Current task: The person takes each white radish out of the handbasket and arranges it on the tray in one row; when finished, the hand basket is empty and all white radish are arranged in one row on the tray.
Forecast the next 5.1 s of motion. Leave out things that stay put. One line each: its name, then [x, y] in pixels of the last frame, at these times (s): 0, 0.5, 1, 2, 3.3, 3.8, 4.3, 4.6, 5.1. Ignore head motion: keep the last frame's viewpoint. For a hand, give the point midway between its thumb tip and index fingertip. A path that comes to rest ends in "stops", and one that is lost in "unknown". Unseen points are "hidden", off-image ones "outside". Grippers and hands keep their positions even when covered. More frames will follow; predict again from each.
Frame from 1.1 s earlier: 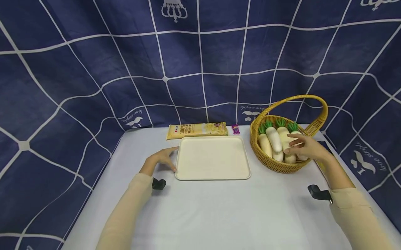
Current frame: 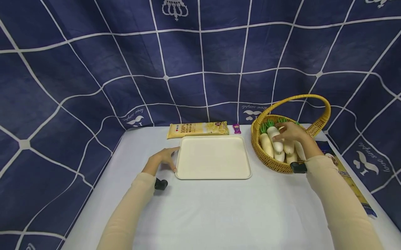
right hand: [274, 132] [273, 133] [272, 134] [270, 134] [271, 132] [273, 129] [277, 128] [279, 129] [282, 138]

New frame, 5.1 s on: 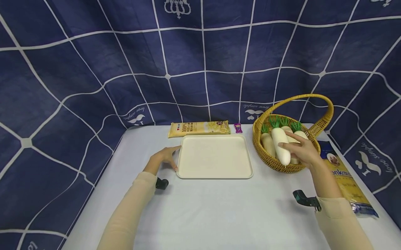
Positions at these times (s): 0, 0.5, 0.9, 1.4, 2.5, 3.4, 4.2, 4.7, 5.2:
white radish with green leaves: [281, 145] [278, 157] [271, 164] [258, 167] [218, 153] [196, 151] [191, 153] [189, 154] [187, 155]
right hand: [284, 138] [282, 150] [275, 156] [261, 160] [218, 147] [195, 146] [190, 150] [187, 151] [186, 152]

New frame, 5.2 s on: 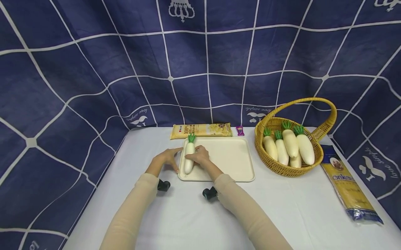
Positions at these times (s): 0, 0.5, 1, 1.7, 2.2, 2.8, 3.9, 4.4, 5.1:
right hand: [188, 153] [189, 154] [193, 155] [207, 156] [221, 154] [250, 151] [286, 135] stops

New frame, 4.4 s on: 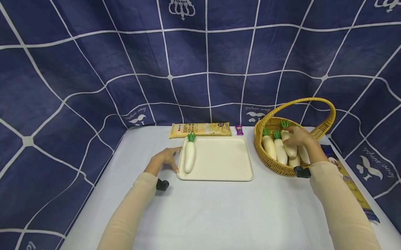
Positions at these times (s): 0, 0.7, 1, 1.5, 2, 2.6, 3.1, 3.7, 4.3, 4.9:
cream-white radish with green leaves: [289, 142] [288, 142] [287, 142] [287, 142] [286, 142] [286, 142] [285, 142] [289, 144] [288, 150] [283, 160]
right hand: [285, 135] [285, 137] [285, 137] [284, 137] [280, 138] [279, 138] [280, 138] [284, 138] [285, 144] [279, 155]

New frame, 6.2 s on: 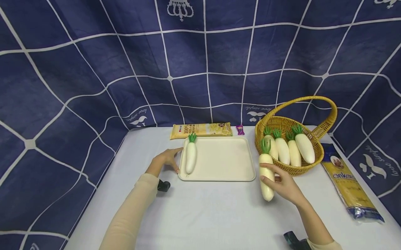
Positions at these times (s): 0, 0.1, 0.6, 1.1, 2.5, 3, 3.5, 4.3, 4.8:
cream-white radish with green leaves: [267, 176] [265, 177] [255, 171] [243, 163] [211, 154] [207, 156] [206, 157] [201, 157] [200, 157]
right hand: [261, 173] [259, 173] [249, 168] [237, 159] [204, 152] [199, 153] [198, 153] [195, 152] [194, 152]

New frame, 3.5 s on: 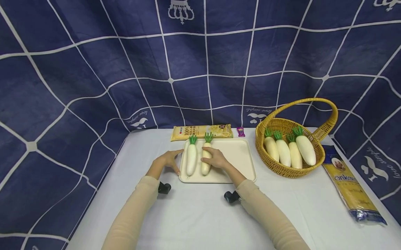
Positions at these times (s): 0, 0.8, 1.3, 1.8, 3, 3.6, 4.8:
right hand: [199, 154] [195, 154] [195, 154] [198, 151] [202, 155] [203, 154] [233, 160]

